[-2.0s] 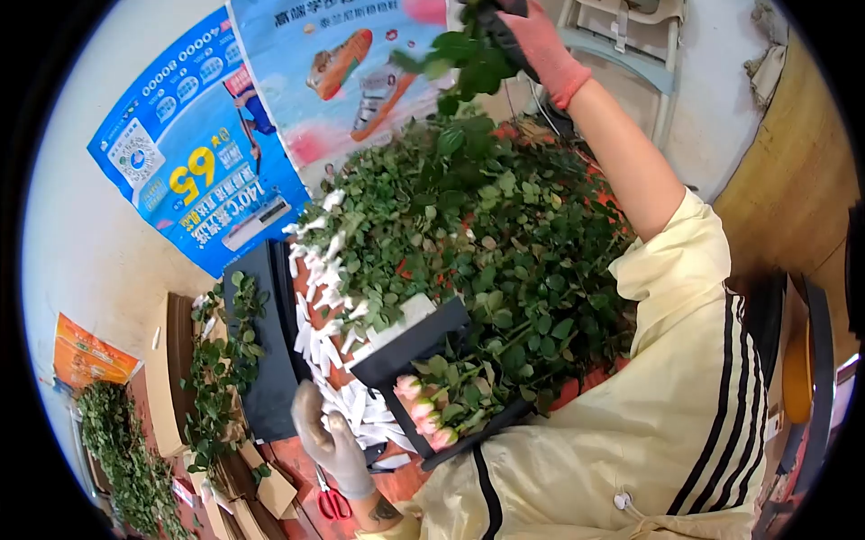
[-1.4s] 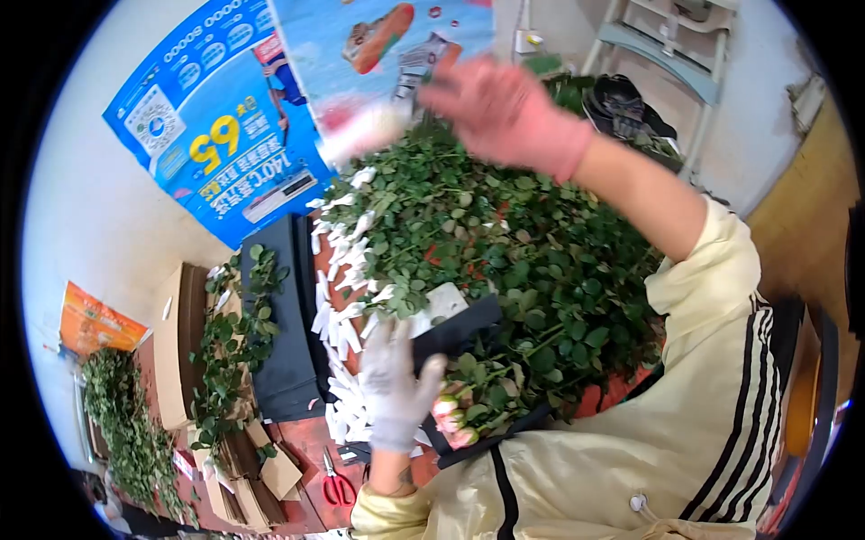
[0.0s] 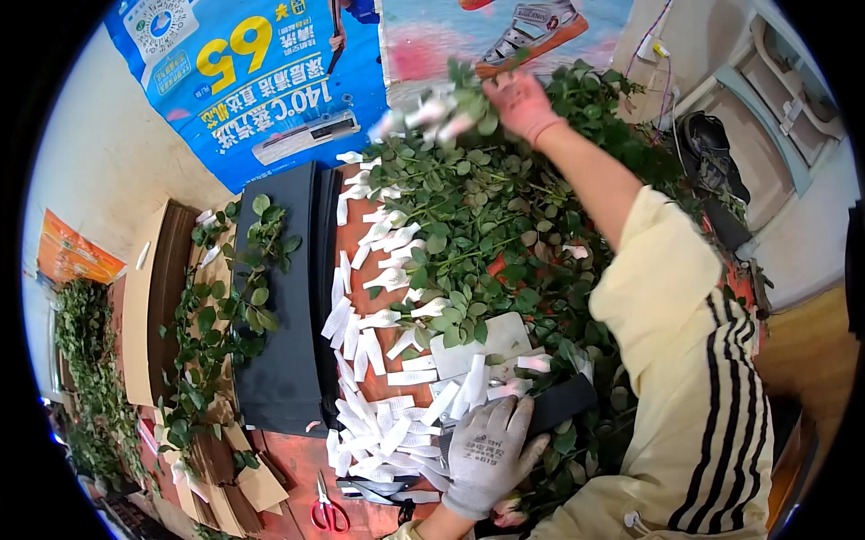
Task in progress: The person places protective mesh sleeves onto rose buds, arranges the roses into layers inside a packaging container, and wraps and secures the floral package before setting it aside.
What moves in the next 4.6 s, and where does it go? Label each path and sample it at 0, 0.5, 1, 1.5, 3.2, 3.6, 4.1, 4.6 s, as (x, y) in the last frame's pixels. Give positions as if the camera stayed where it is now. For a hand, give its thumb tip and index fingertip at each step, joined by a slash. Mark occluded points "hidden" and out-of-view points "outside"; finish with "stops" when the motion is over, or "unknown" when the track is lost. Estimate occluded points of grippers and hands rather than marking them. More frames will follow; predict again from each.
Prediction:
small bunch of sleeved roses: (493, 105) (515, 149) (515, 149) (515, 149) hidden hidden hidden hidden
open peach-pink rose: hidden hidden hidden (515, 307) (819, 118) (758, 337) outside outside
white mesh bud sleeve: hidden hidden hidden (470, 315) hidden (789, 253) outside outside
left hand: (545, 435)/(527, 398) (544, 440)/(531, 401) (544, 440)/(531, 400) (547, 440)/(532, 402) (433, 362)/(427, 324) unknown
right hand: (499, 104)/(488, 92) (498, 285)/(478, 262) (502, 293)/(486, 282) (509, 317)/(501, 297) (816, 127)/(814, 104) (765, 325)/(800, 283) outside/(648, 533) outside

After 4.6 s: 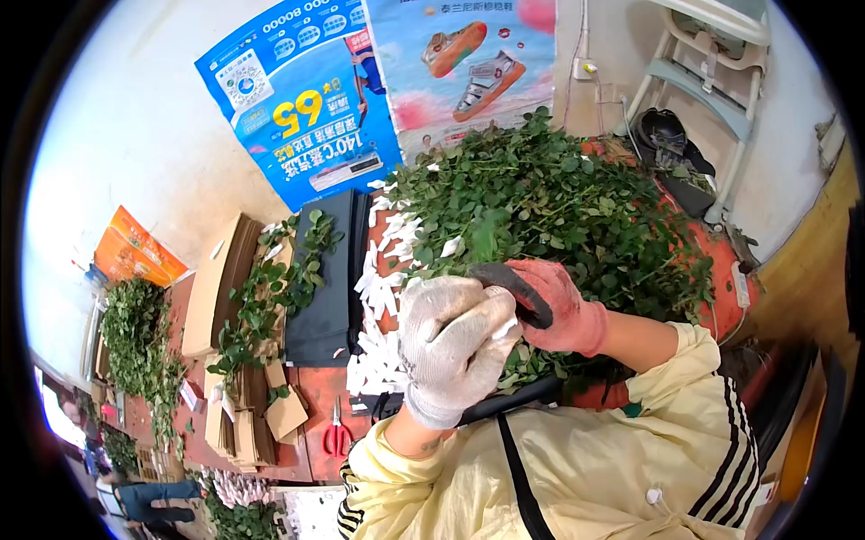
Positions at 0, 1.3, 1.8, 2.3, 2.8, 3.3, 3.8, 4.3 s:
open peach-pink rose: (489, 263) (495, 300) (492, 300) (498, 335) (504, 348) (506, 346) (506, 346) (511, 351)
white mesh bud sleeve: (506, 328) (516, 353) (477, 364) hidden hidden hidden hidden hidden
left hand: (516, 325)/(504, 298) (519, 354)/(509, 313) (464, 370)/(437, 353) (506, 378)/(478, 306) (518, 360)/(498, 312) (512, 353)/(498, 319) (512, 354)/(496, 317) (522, 362)/(511, 324)
right hand: (513, 315)/(491, 272) (513, 331)/(492, 298) (503, 309)/(493, 279) (508, 344)/(489, 309) (509, 346)/(485, 315) (508, 352)/(487, 313) (507, 355)/(487, 314) (513, 341)/(500, 305)

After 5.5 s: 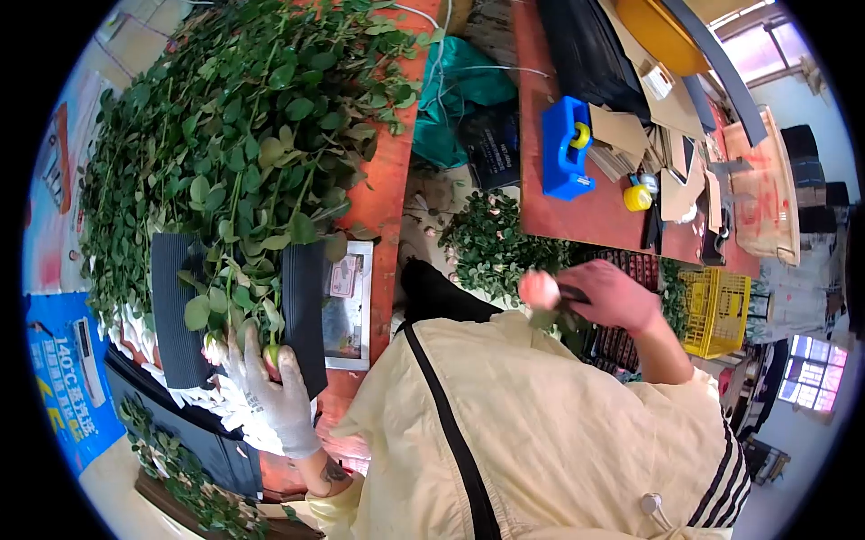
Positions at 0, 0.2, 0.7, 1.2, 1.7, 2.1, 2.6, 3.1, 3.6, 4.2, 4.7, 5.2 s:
open peach-pink rose: (547, 300) (504, 256) hidden hidden hidden hidden hidden hidden hidden hidden hidden hidden
leafy bunch of sleeved roses: hidden hidden hidden (88, 226) (74, 232) (77, 266) (77, 266) (103, 268) (58, 241) (142, 205) stops
long-stemmed pink rose: hidden hidden hidden hidden hidden hidden hidden hidden hidden (131, 238) (160, 218) hidden
white mesh bud sleeve: hidden hidden hidden hidden hidden hidden hidden hidden hidden (145, 257) (175, 239) hidden
left hand: (283, 347)/(249, 326) (286, 351)/(251, 328) (279, 358)/(241, 338) (266, 366)/(228, 340) (265, 363)/(255, 339) (251, 369)/(233, 346) (294, 354)/(290, 326) (295, 356)/(287, 329) (262, 366)/(239, 344) (237, 406)/(206, 389) (112, 353)/(94, 339) (129, 361)/(116, 356)
right hand: (572, 303)/(557, 278) (534, 285)/(531, 267) (143, 279)/(137, 285) (92, 247)/(85, 236) (79, 206)/(69, 207) (101, 273)/(84, 272) (115, 292)/(102, 293) (131, 284)/(112, 294) (55, 253)/(44, 259) (112, 224)/(107, 252) (160, 186)/(151, 203) unknown

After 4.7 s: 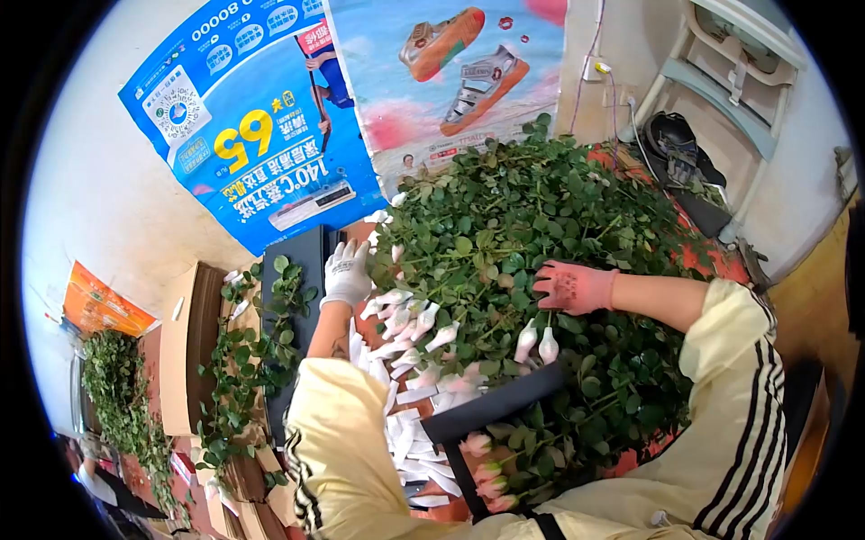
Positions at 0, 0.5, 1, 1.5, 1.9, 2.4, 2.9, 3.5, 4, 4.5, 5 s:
pink rose in white mesh sleeve: (550, 317) (633, 84) (443, 161) hidden hidden hidden hidden hidden hidden hidden hidden
long-stemmed pink rose: (535, 315) (604, 82) (427, 163) (350, 315) (527, 458) (593, 509) (544, 426) (831, 267) (521, 415) (500, 429) (523, 423)
white mesh bud sleeve: (526, 342) (595, 44) (390, 165) (306, 326) (529, 485) outside outside hidden hidden hidden hidden
left hand: (365, 277)/(366, 244) (358, 290)/(352, 267) (367, 295)/(365, 286) (315, 337)/(323, 295) (541, 521)/(528, 498) outside outside (464, 504)/(454, 485) (496, 471)/(488, 449) (516, 498)/(496, 468) (508, 481)/(491, 449)
right hand: (563, 305)/(545, 301) (631, 98)/(632, 74) (485, 140)/(469, 118) (387, 333)/(364, 291) (544, 415)/(534, 413) (588, 466)/(587, 477) (563, 421)/(560, 420) unknown

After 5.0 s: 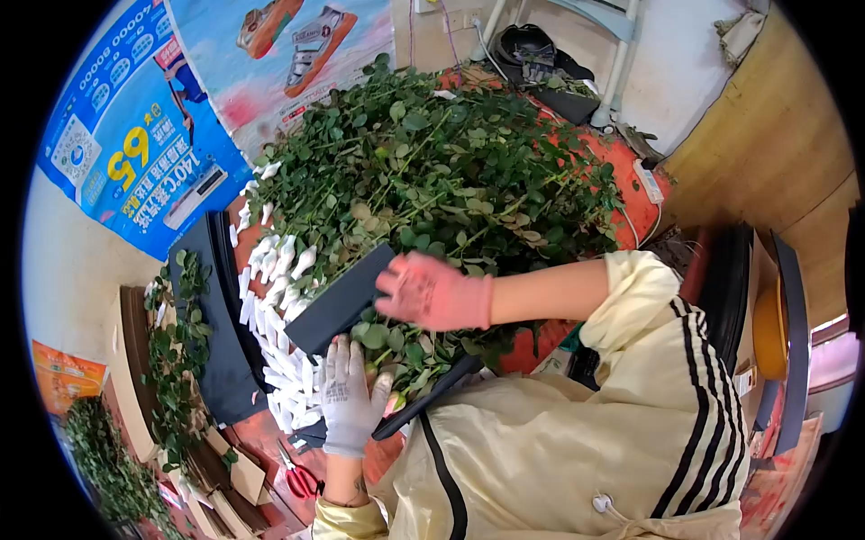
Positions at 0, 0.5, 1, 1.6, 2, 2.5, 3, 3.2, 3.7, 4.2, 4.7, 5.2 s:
long-stemmed pink rose: (385, 317) (389, 307) (391, 300) (363, 326) (363, 326) (363, 326) (363, 326) (363, 326) (363, 326) (363, 326) (356, 335) (357, 333)
left hand: (385, 377)/(355, 345) (383, 374)/(356, 345) (380, 372)/(352, 344) (330, 392)/(324, 373) (373, 405)/(366, 392) (372, 391)/(371, 384) (388, 402)/(374, 388) (393, 405)/(373, 388) (396, 406)/(373, 384) (394, 404)/(378, 379) (396, 393)/(361, 361) (355, 360)/(340, 337)
right hand: (392, 309)/(391, 300) (433, 259)/(431, 256) (436, 266)/(438, 265) (398, 346)/(378, 329) (399, 367)/(388, 349) (424, 396)/(411, 381) (406, 389)/(394, 374) (397, 368)/(387, 351) (395, 359)/(375, 344) (386, 348)/(363, 336) (370, 333)/(351, 329) (370, 339)/(366, 336)

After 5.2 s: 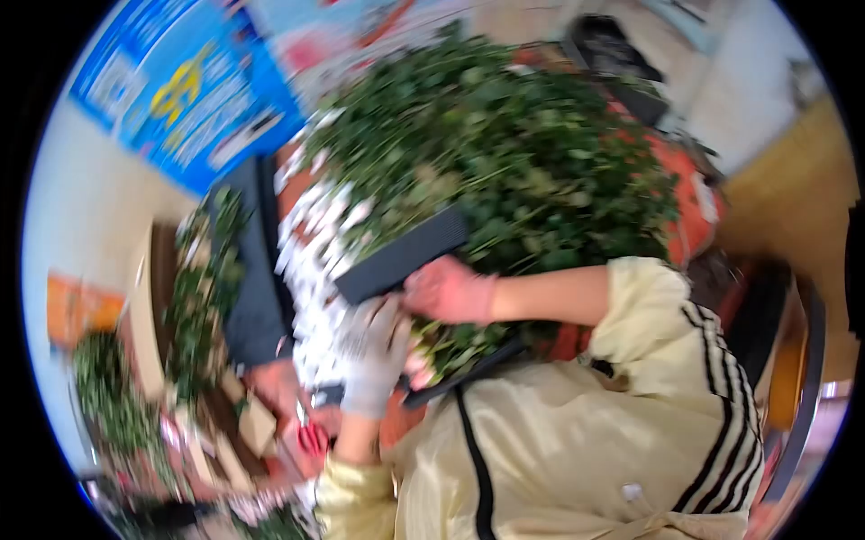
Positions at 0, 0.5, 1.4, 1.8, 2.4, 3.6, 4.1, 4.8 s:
small brown cardboard sheet: (257, 424) (257, 424) (257, 424) (257, 424) (257, 424) (257, 424) (257, 424) (281, 394)
left hand: (403, 326)/(390, 300) (420, 349)/(393, 306) (390, 382)/(362, 348) (415, 383)/(378, 325) (399, 387)/(383, 355) (447, 370)/(404, 331) (315, 385)/(304, 374) (264, 418)/(268, 401)
right hand: (419, 305)/(415, 302) (442, 359)/(423, 332) (504, 466)/(465, 444) (497, 448)/(460, 426) (449, 348)/(433, 332) (430, 321)/(418, 304) (431, 308)/(409, 283) (423, 364)/(388, 334)

